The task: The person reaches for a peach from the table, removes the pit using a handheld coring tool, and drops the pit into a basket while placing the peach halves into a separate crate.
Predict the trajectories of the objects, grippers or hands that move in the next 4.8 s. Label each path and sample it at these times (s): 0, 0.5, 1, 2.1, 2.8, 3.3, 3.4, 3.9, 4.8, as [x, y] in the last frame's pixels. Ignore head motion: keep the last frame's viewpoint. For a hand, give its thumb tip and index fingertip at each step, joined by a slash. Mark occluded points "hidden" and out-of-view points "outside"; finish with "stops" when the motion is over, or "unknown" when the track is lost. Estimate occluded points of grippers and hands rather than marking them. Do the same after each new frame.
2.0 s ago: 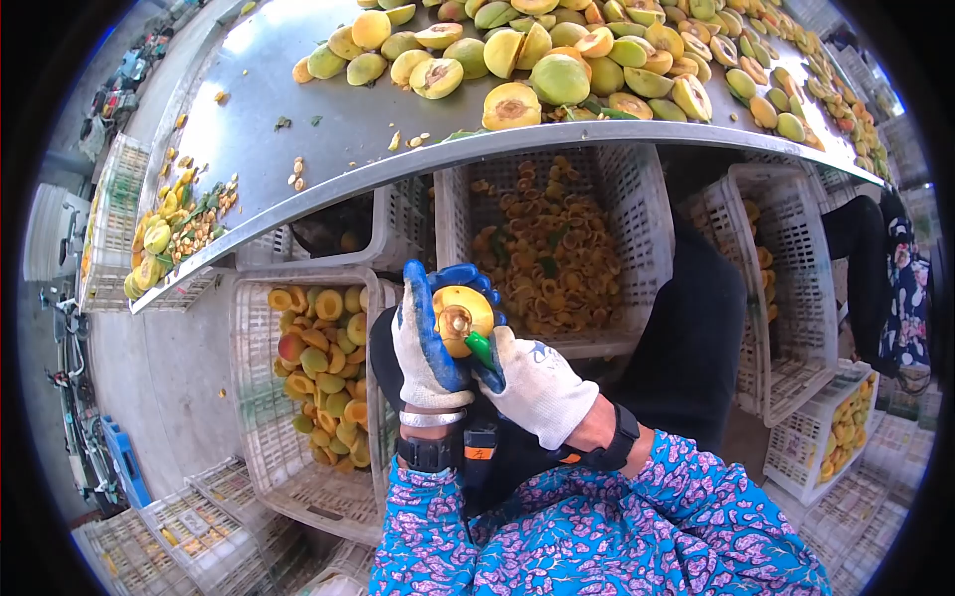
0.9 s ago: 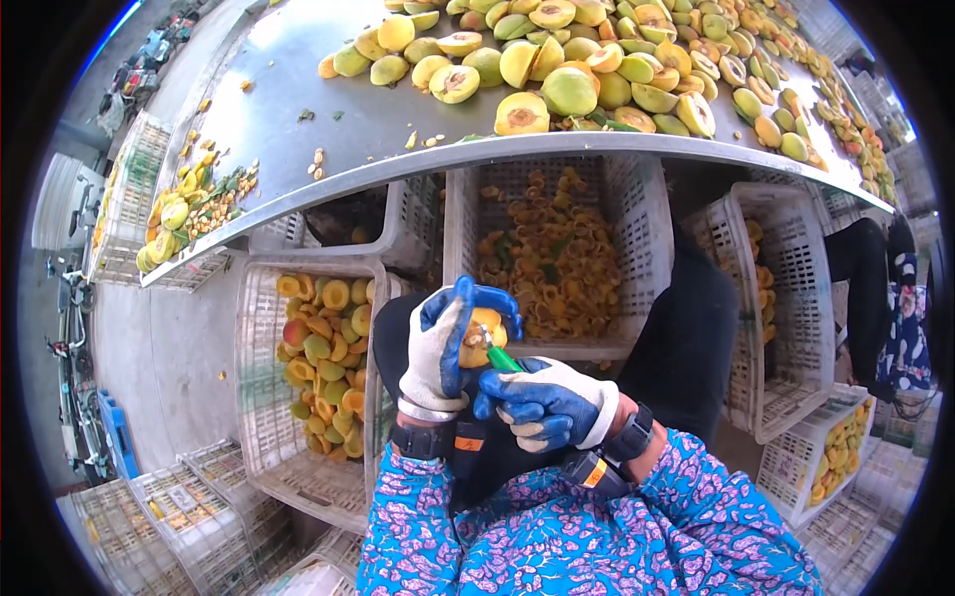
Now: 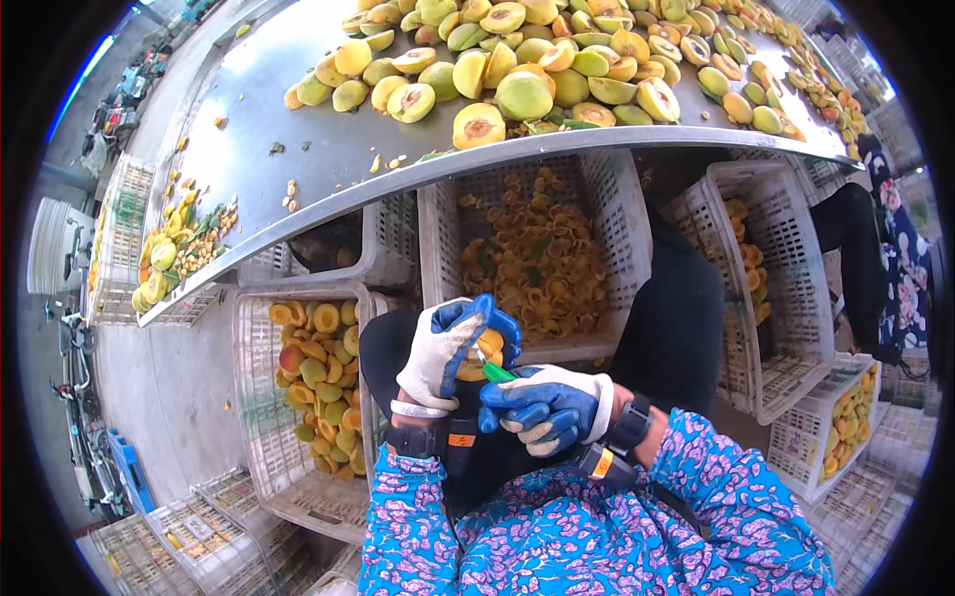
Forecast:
green-handled coring tool: [494, 371] [564, 309] [561, 315] [553, 328] [469, 345] [467, 346] [467, 347] [482, 344] [478, 362]
peach half: [480, 353] [453, 314] [295, 381] hidden hidden hidden hidden hidden hidden
peach half: [477, 127] [477, 127] [477, 127] [427, 284] [442, 320] [445, 322] [447, 323] [462, 324] [465, 335]
peach pit with yellow flesh: hidden [558, 283] [543, 295] hidden hidden hidden hidden hidden hidden
left hand: [488, 301]/[503, 325] [404, 268]/[454, 272] [265, 304]/[252, 289] [374, 256]/[425, 238] [388, 286]/[441, 275] [393, 281]/[451, 280] [396, 279]/[453, 283] [412, 273]/[466, 278] [449, 289]/[482, 305]
right hand: [495, 389]/[492, 420] [552, 335]/[543, 353] [563, 332]/[576, 329] [550, 348]/[565, 340] [473, 371]/[490, 343] [469, 373]/[488, 348] [469, 372]/[487, 349] [482, 367]/[499, 351] [462, 384]/[468, 397]

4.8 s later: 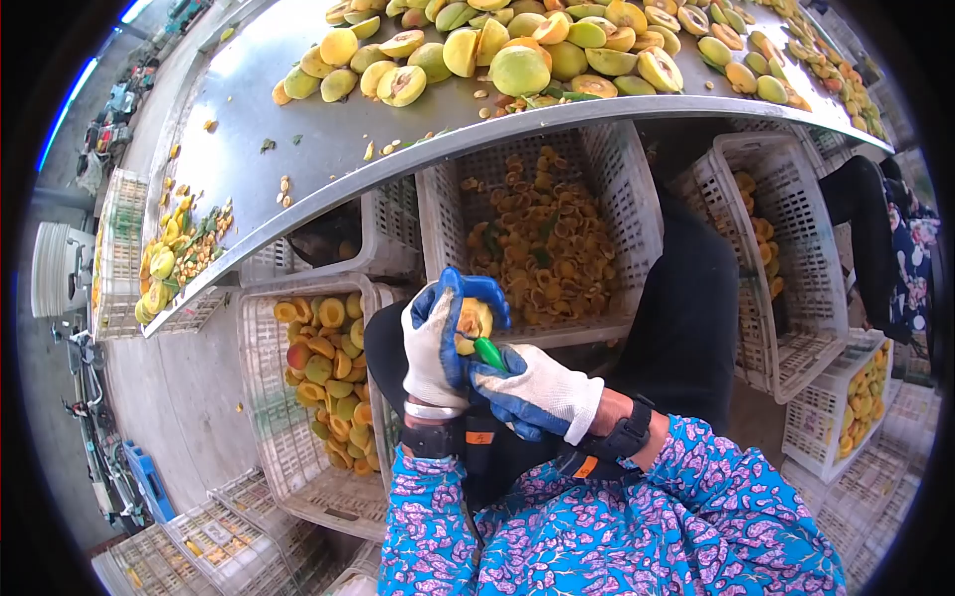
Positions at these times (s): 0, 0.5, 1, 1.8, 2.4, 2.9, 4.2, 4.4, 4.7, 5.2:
green-handled coring tool: [486, 352] [501, 351] [501, 360] [509, 367] [492, 369] [486, 374] [574, 314] [576, 313] [582, 304] [579, 306]
peach half: [472, 323] [482, 332] [484, 336] [491, 344] [481, 342] [469, 345] hidden hidden hidden hidden
peach half: [400, 85] [400, 85] [400, 85] [400, 85] [400, 85] [400, 85] [400, 85] [400, 85] [404, 85] [354, 132]
left hand: [451, 276]/[487, 291] [474, 274]/[506, 303] [474, 280]/[506, 311] [490, 286]/[511, 315] [470, 284]/[501, 314] [447, 286]/[491, 324] [325, 313]/[304, 298] [269, 302]/[252, 292] [407, 76]/[374, 60] [344, 95]/[365, 91]
right hand: [471, 375]/[478, 389] [493, 373]/[489, 401] [494, 381]/[493, 407] [502, 396]/[503, 411] [487, 396]/[489, 417] [486, 400]/[487, 425] [568, 332]/[579, 334] [570, 332]/[580, 339] [575, 322]/[583, 329] [570, 324]/[577, 328]

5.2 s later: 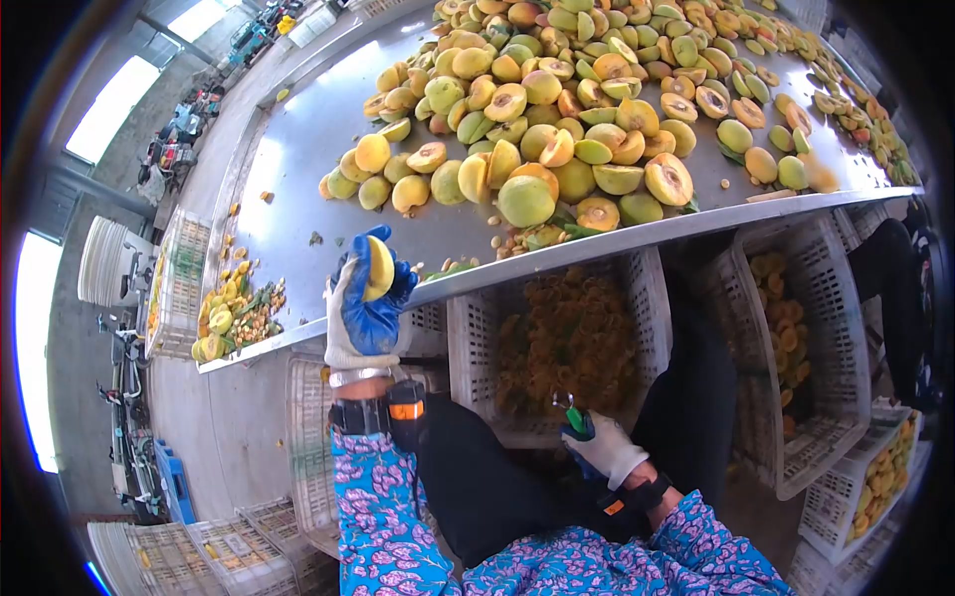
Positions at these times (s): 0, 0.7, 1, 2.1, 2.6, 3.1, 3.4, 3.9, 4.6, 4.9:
green-handled coring tool: [575, 417] [470, 448] [482, 454] [486, 474] [482, 476] [481, 482] [472, 477] [495, 475] [560, 427] [562, 423]
peach half: [378, 268] [453, 429] [465, 435] [479, 446] [480, 450] [484, 452] [472, 444] [494, 453] [371, 443] hidden
left hand: [360, 253]/[381, 239] [405, 407]/[449, 407] [423, 412]/[464, 417] [456, 409]/[488, 437] [459, 412]/[488, 442] [469, 410]/[494, 435] [446, 409]/[484, 427] [493, 417]/[508, 433] [332, 418]/[361, 413] [331, 321]/[319, 304]
right hand: [563, 434]/[572, 436] [481, 468]/[492, 455] [479, 471]/[491, 460] [471, 494]/[477, 505] [474, 496]/[472, 508] [472, 498]/[474, 516] [469, 497]/[462, 515] [499, 487]/[486, 511] [555, 444]/[569, 440] [555, 444]/[568, 454]

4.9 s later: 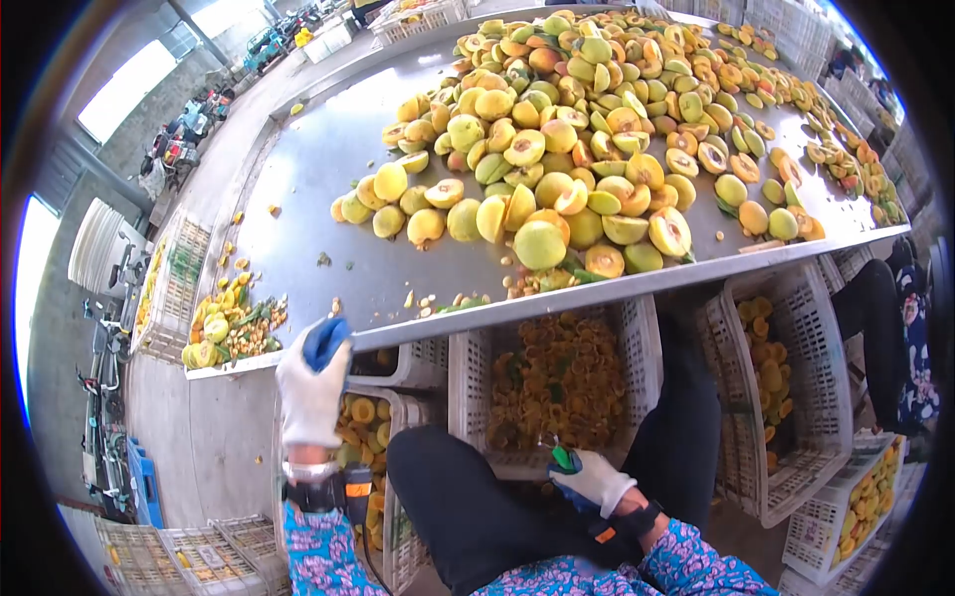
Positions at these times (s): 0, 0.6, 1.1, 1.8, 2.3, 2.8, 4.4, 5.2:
green-handled coring tool: [560, 454] [565, 449] [527, 442] [476, 469] [488, 484] hidden hidden [510, 464]
peach half: [425, 226] [407, 259] [432, 411] [459, 450] [479, 457] [490, 468] hidden [492, 445]
left hand: [347, 343]/[334, 325] [413, 257]/[401, 238] [390, 388]/[429, 371] [425, 424]/[464, 424] [463, 427]/[482, 439] [489, 466]/[497, 470] unknown
right hand: [552, 474]/[564, 484] [555, 466]/[570, 463] [516, 467]/[538, 456] [473, 488]/[491, 473] [472, 495]/[482, 515] [475, 505]/[474, 508] unknown

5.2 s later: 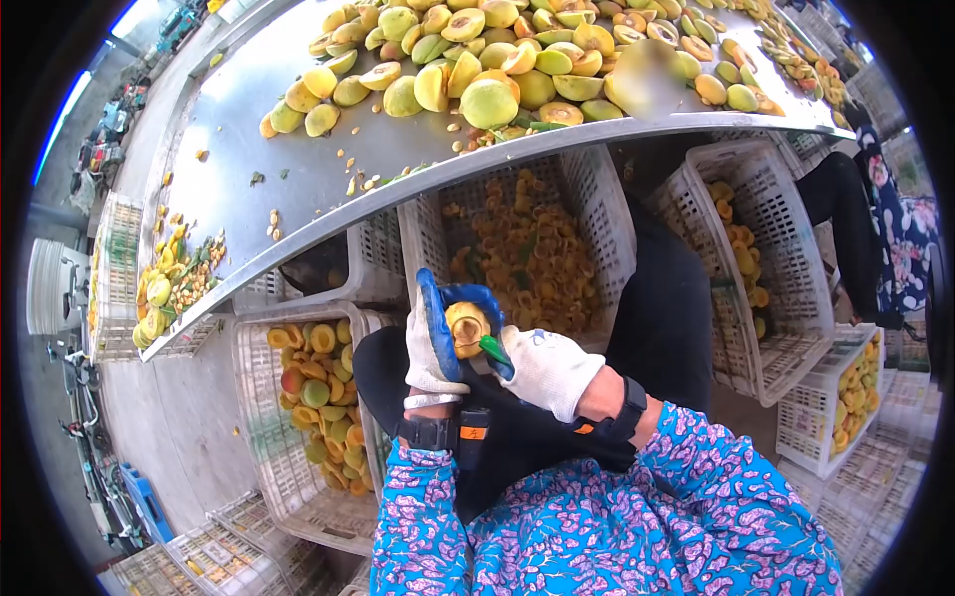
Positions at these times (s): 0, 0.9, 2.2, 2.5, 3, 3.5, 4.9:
green-handled coring tool: [491, 347] [534, 328] [532, 303] [457, 340] [459, 360] [474, 352] [475, 383]
peach half: [467, 328] [400, 339] hidden hidden hidden hidden hidden
peach half: [321, 119] [321, 119] [311, 221] [412, 320] [431, 339] [448, 334] [458, 364]
left hand: [420, 277]/[474, 290] [349, 302]/[389, 292] [264, 209]/[313, 180] [352, 299]/[399, 272] [383, 316]/[428, 304] [399, 305]/[442, 297] [451, 312]/[481, 338]
right hand: [498, 363]/[512, 351] [541, 336]/[550, 335] [524, 327]/[541, 319] [457, 364]/[479, 344] [465, 380]/[482, 359] [477, 375]/[488, 362] [465, 407]/[476, 424]

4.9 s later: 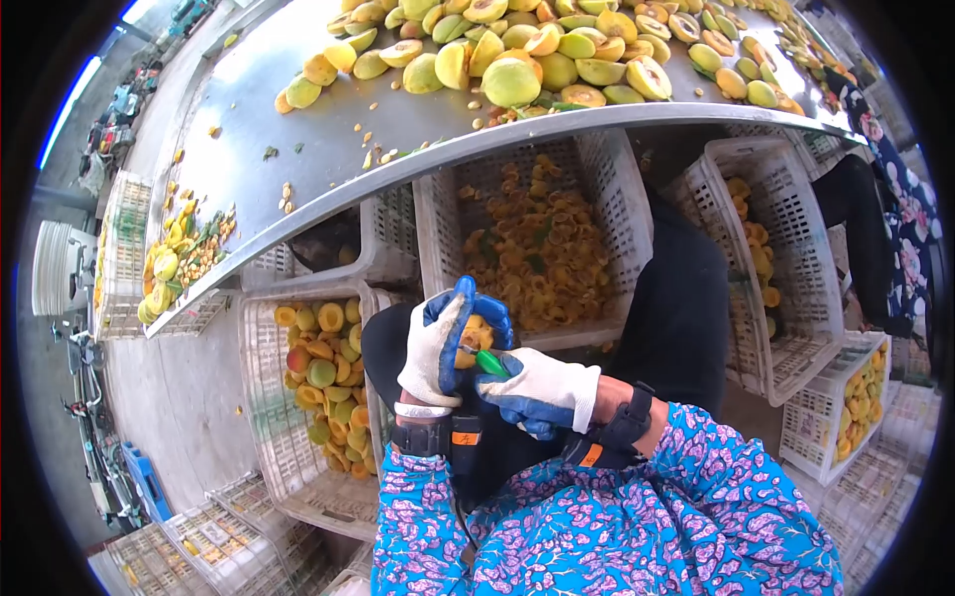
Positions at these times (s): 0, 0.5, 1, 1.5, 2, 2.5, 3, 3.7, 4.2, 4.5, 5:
green-handled coring tool: [488, 362] [495, 357] [484, 341] [552, 295] [564, 305] [576, 296] [587, 249] [496, 271] [480, 346] [483, 352] [486, 352]
peach half: [472, 341] [480, 340] [475, 324] [464, 306] hidden hidden hidden hidden hidden hidden hidden
peach half: [451, 66] [451, 66] [451, 66] [451, 66] [451, 66] [453, 57] [434, 135] [452, 320] [457, 322] [464, 325] [469, 325]
left hand: [467, 286]/[496, 315] [460, 288]/[492, 298] [451, 277]/[484, 283] [439, 258]/[466, 257] [310, 324]/[298, 310] [469, 67]/[437, 38] [424, 116]/[431, 111] [411, 305]/[450, 285] [407, 299]/[452, 287] [425, 296]/[466, 291] [434, 292]/[468, 289]
right hand: [477, 387]/[487, 405] [495, 376]/[495, 405] [492, 354]/[485, 385] [539, 318]/[534, 342] [559, 322]/[574, 314] [572, 313]/[581, 313] [570, 271]/[567, 273] [483, 317]/[496, 293] [479, 375]/[496, 351] [483, 376]/[499, 354] [481, 375]/[491, 361]

